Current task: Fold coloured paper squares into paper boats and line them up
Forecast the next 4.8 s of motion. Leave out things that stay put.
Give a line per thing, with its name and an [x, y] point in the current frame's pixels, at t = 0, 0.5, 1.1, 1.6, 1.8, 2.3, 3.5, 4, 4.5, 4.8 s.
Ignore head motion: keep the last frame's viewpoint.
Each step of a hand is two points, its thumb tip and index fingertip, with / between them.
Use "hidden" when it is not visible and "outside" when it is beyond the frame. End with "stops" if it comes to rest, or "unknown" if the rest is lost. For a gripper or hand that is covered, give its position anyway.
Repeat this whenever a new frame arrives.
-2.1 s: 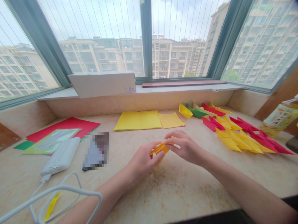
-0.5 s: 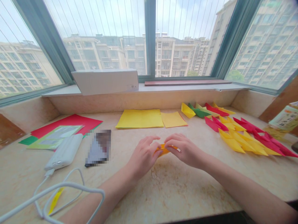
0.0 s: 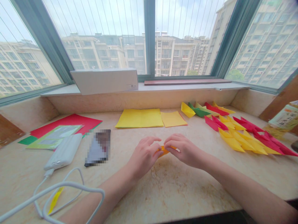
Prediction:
right hand: [167, 149]/[166, 152] [166, 150]/[166, 154] [167, 152]/[163, 148] [166, 151]/[165, 154] [166, 151]/[165, 154] [166, 153]/[165, 154] [171, 144]/[171, 149] [170, 147]/[171, 151] [167, 151]/[166, 152] [169, 145]/[169, 148]

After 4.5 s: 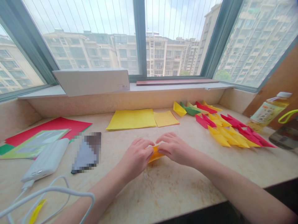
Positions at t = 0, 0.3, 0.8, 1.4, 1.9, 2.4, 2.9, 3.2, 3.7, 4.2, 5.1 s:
small orange-yellow paper boat: [155, 154] [155, 148] [155, 146] [186, 119] [189, 121] [191, 119] [195, 124] stops
large creased yellow paper sheet: [133, 119] [133, 119] [133, 119] [133, 119] [133, 119] [133, 119] [133, 119] [133, 119] [131, 121] [129, 122] [152, 145]
left hand: [152, 153]/[153, 155] [150, 151]/[151, 151] [148, 147]/[150, 147] [153, 149]/[153, 150] [154, 152]/[154, 154] [155, 151]/[154, 155] [157, 155]/[155, 158] [159, 157]/[154, 159] [162, 158]/[157, 158] [147, 140]/[143, 128] [136, 132]/[139, 126]
right hand: [159, 151]/[158, 153] [161, 145]/[161, 148] [162, 146]/[162, 148] [190, 121]/[192, 121] [195, 123]/[196, 122] [197, 118]/[198, 120] [163, 126]/[161, 125] [152, 127]/[150, 123] [153, 122]/[151, 122] [157, 125]/[156, 125] [166, 126]/[164, 120]

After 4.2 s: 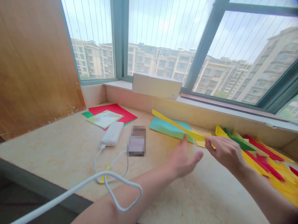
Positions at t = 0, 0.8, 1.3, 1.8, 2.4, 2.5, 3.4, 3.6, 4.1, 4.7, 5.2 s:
large creased yellow paper sheet: [179, 128] [203, 160] [205, 157] [200, 159] [202, 157] [202, 157] [203, 157] [206, 149] [207, 151] [209, 150] [204, 143]
left hand: [203, 153]/[193, 139] [192, 141]/[192, 136] [193, 142]/[189, 138] [189, 140]/[186, 138] [190, 138]/[184, 134] [190, 139]/[182, 135] [187, 136]/[185, 129] [188, 133]/[186, 129] [195, 142]/[188, 133] [196, 143]/[194, 136] [195, 141]/[202, 141]
right hand: [207, 142]/[203, 141] [222, 147]/[214, 139] [223, 149]/[218, 145] [231, 149]/[212, 145] [225, 154]/[216, 145] [223, 157]/[215, 152] [221, 151]/[216, 136] [226, 146]/[223, 136] [226, 148]/[217, 142] [228, 146]/[219, 140] [219, 161]/[211, 155]

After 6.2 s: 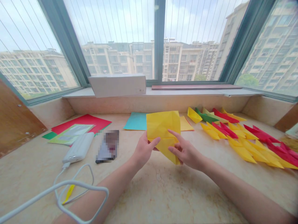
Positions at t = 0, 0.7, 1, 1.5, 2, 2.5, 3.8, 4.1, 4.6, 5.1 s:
large creased yellow paper sheet: [164, 134] [167, 159] [168, 148] [160, 155] [158, 166] [165, 149] [162, 148] [161, 148] [163, 149] [168, 147]
left hand: [162, 137]/[159, 132] [164, 145]/[161, 132] [161, 139]/[166, 144] [157, 136]/[161, 143] [160, 139]/[155, 147] [159, 138]/[156, 141] [163, 155]/[166, 137] [163, 152]/[164, 137] [164, 149]/[165, 137] [171, 159]/[171, 144]
right hand: [170, 148]/[168, 132] [175, 144]/[169, 142] [176, 136]/[175, 130] [175, 150]/[163, 146] [171, 167]/[158, 156] [171, 145]/[167, 149] [174, 145]/[170, 143] [178, 157]/[167, 146] [176, 142]/[174, 146] [176, 138]/[178, 137]

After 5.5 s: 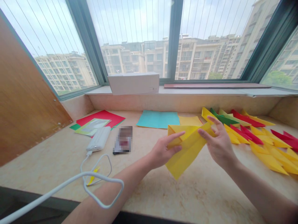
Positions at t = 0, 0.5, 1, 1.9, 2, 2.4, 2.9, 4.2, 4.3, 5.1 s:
large creased yellow paper sheet: [186, 147] [184, 137] [184, 135] [177, 136] [177, 134] [176, 135] [173, 128] [184, 137] [183, 140] [186, 135]
left hand: [182, 149]/[185, 134] [176, 138]/[171, 121] [174, 138]/[174, 126] [183, 141]/[185, 139] [178, 137]/[181, 136] [167, 130]/[169, 127] [155, 122]/[161, 122] [176, 140]/[174, 148] [178, 144]/[177, 151] [175, 137]/[171, 125]
right hand: [200, 129]/[206, 116] [189, 138]/[180, 136] [190, 139]/[180, 137] [182, 142]/[187, 127] [183, 141]/[189, 125] [184, 143]/[183, 149] [188, 138]/[188, 144] [201, 133]/[192, 134] [199, 136]/[194, 138] [199, 135]/[200, 141]

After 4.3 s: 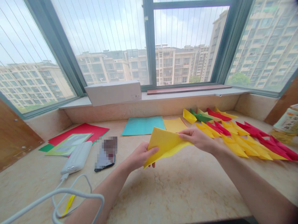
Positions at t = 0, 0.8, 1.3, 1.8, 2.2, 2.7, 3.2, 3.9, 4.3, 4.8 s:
large creased yellow paper sheet: [165, 144] [168, 139] [167, 132] [164, 130] [161, 128] [162, 123] [163, 125] [163, 123] [163, 126] [162, 129]
left hand: [161, 149]/[161, 156] [158, 143]/[154, 131] [152, 135]/[155, 132] [147, 133]/[142, 126] [142, 131]/[137, 133] [148, 134]/[145, 128] [148, 134]/[150, 134] [145, 132]/[141, 125] [147, 135]/[149, 129] [153, 136]/[155, 137]
right hand: [179, 138]/[176, 140] [179, 137]/[182, 142] [181, 130]/[180, 126] [181, 131]/[179, 131] [186, 138]/[176, 129] [185, 127]/[177, 127] [185, 124]/[179, 124] [183, 126]/[178, 126] [183, 125]/[188, 120] [180, 128]/[179, 122]

